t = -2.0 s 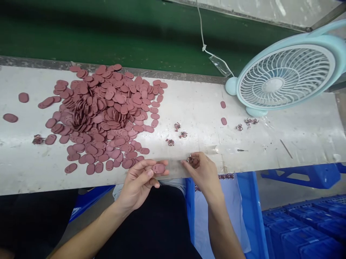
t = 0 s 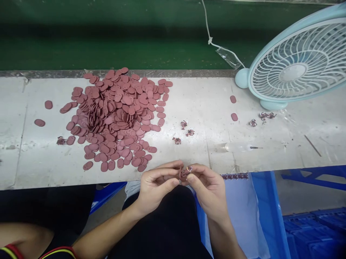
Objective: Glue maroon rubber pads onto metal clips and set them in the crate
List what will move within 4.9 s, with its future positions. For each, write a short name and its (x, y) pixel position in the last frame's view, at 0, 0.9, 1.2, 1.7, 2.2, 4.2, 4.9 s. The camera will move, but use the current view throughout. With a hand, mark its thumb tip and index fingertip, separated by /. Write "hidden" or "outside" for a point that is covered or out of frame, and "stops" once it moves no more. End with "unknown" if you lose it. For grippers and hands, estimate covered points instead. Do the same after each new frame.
maroon oval rubber pad: (183, 173) (223, 186) (221, 186) (224, 184) hidden hidden hidden
maroon oval rubber pad: hidden hidden hidden (157, 161) (173, 173) (186, 181) (164, 170)
small metal clip: (187, 171) (223, 185) (221, 185) (224, 183) hidden hidden hidden
left hand: (178, 180)/(179, 173) (160, 166)/(162, 166) (162, 165)/(162, 162) (151, 159)/(158, 154) (170, 174)/(176, 165) (183, 182)/(189, 172) (161, 172)/(167, 163)
right hand: (189, 176)/(187, 170) (223, 185)/(224, 185) (220, 183)/(222, 183) (227, 181)/(227, 182) (250, 147)/(238, 141) unknown

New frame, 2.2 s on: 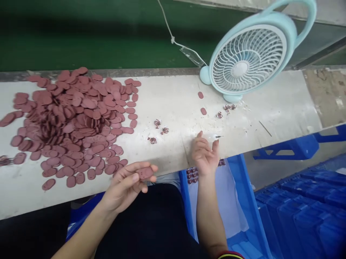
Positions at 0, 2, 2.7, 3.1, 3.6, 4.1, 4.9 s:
maroon oval rubber pad: (145, 173) (156, 178) (136, 172) (131, 173) (128, 178) (133, 173) (146, 176)
small metal clip: (157, 123) (157, 123) (157, 123) hidden hidden hidden (151, 173)
left hand: (141, 174)/(148, 165) (153, 180)/(159, 169) (132, 174)/(139, 164) (128, 174)/(135, 165) (125, 178)/(134, 169) (129, 176)/(137, 164) (145, 181)/(143, 182)

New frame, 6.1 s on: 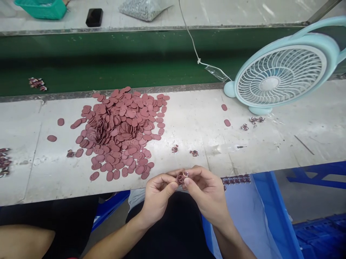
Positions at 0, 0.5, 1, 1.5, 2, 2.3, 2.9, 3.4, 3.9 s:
clear glue bottle: (222, 149) (222, 149) (222, 149) (222, 149) (222, 149) (222, 149) (222, 149) (226, 145) (229, 193)
maroon oval rubber pad: (181, 178) (181, 176) (220, 184) (238, 193) (231, 192) (229, 191) hidden hidden hidden
maroon oval rubber pad: hidden hidden hidden hidden hidden hidden (158, 169) (179, 180) (189, 184)
small metal clip: (184, 176) (184, 173) (225, 184) (240, 194) (232, 191) (231, 191) hidden hidden hidden
left hand: (176, 182)/(176, 184) (177, 181)/(178, 184) (156, 168)/(158, 160) (155, 161)/(152, 157) (160, 168)/(156, 163) (160, 169)/(154, 165) (156, 170)/(159, 161) (176, 179)/(181, 173) (185, 184)/(190, 175)
right hand: (183, 178)/(182, 177) (183, 176)/(183, 175) (227, 183)/(226, 181) (240, 191)/(239, 192) (229, 189)/(231, 188) (229, 188)/(231, 187) (253, 181)/(244, 178) (239, 146)/(232, 142) (217, 193)/(219, 178)

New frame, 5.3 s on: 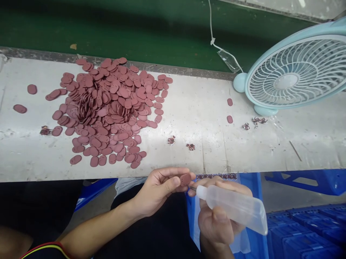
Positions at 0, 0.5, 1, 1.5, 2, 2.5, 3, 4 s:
clear glue bottle: (234, 205) (221, 150) (223, 147) stops
maroon oval rubber pad: (185, 179) (172, 172) (166, 168) (173, 175) (177, 178) (177, 176) (180, 175) (180, 175)
small metal clip: (191, 147) (191, 147) (194, 149) (185, 177) (182, 176) (182, 173) stops
left hand: (180, 178)/(189, 171) (169, 170)/(176, 164) (162, 166)/(169, 160) (171, 179)/(176, 167) (173, 183)/(174, 174) (174, 180)/(175, 181) (177, 180)/(177, 181) (177, 180)/(179, 183)
right hand: (221, 203)/(226, 185) (239, 149)/(227, 142) (193, 149)/(190, 145) (185, 181)/(186, 176) (180, 183)/(182, 178) (181, 180)/(182, 175) stops

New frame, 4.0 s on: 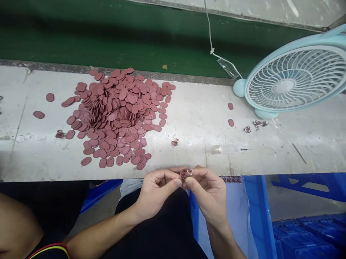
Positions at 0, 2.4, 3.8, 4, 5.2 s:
clear glue bottle: (224, 149) (224, 149) (224, 149) (224, 149) (221, 177)
maroon oval rubber pad: (184, 175) hidden (220, 192) hidden hidden
maroon oval rubber pad: hidden hidden (154, 163) (157, 163) (174, 174)
small metal clip: (189, 173) hidden (222, 192) hidden hidden
left hand: (182, 180)/(183, 182) (153, 170)/(155, 155) (152, 165)/(152, 154) (155, 163)/(157, 157) (177, 184)/(175, 167)
right hand: (188, 179)/(188, 175) (226, 179)/(224, 177) (224, 190)/(225, 192) (240, 188)/(234, 186) (217, 176)/(209, 166)

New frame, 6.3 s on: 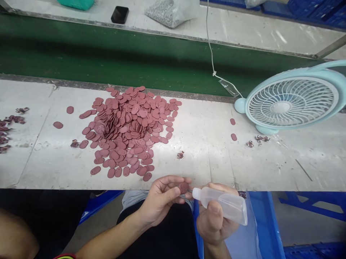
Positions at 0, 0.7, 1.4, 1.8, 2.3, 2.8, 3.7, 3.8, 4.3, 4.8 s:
clear glue bottle: (223, 203) (224, 205) (215, 162) stops
maroon oval rubber pad: (183, 188) (184, 188) (162, 177) (163, 177) (174, 185) (180, 185) (181, 185) (182, 186) (217, 200) (239, 219)
small metal clip: (181, 155) (181, 155) (181, 155) (182, 158) (183, 183) (184, 183) (185, 183) (185, 183) (219, 198) (239, 219)
left hand: (181, 189)/(184, 181) (182, 188)/(185, 181) (161, 178)/(163, 172) (161, 179)/(162, 172) (173, 192)/(173, 183) (178, 190)/(176, 192) (177, 190)/(178, 192) (178, 190)/(178, 192) (149, 179)/(149, 170) (153, 174)/(149, 169)
right hand: (209, 199)/(212, 185) (213, 204)/(214, 188) (186, 161)/(185, 162) (180, 162)/(177, 167) (182, 188)/(179, 183) (184, 188)/(180, 183) (186, 187)/(183, 184) (186, 187)/(183, 184) (221, 203)/(220, 198) (239, 216)/(237, 217)

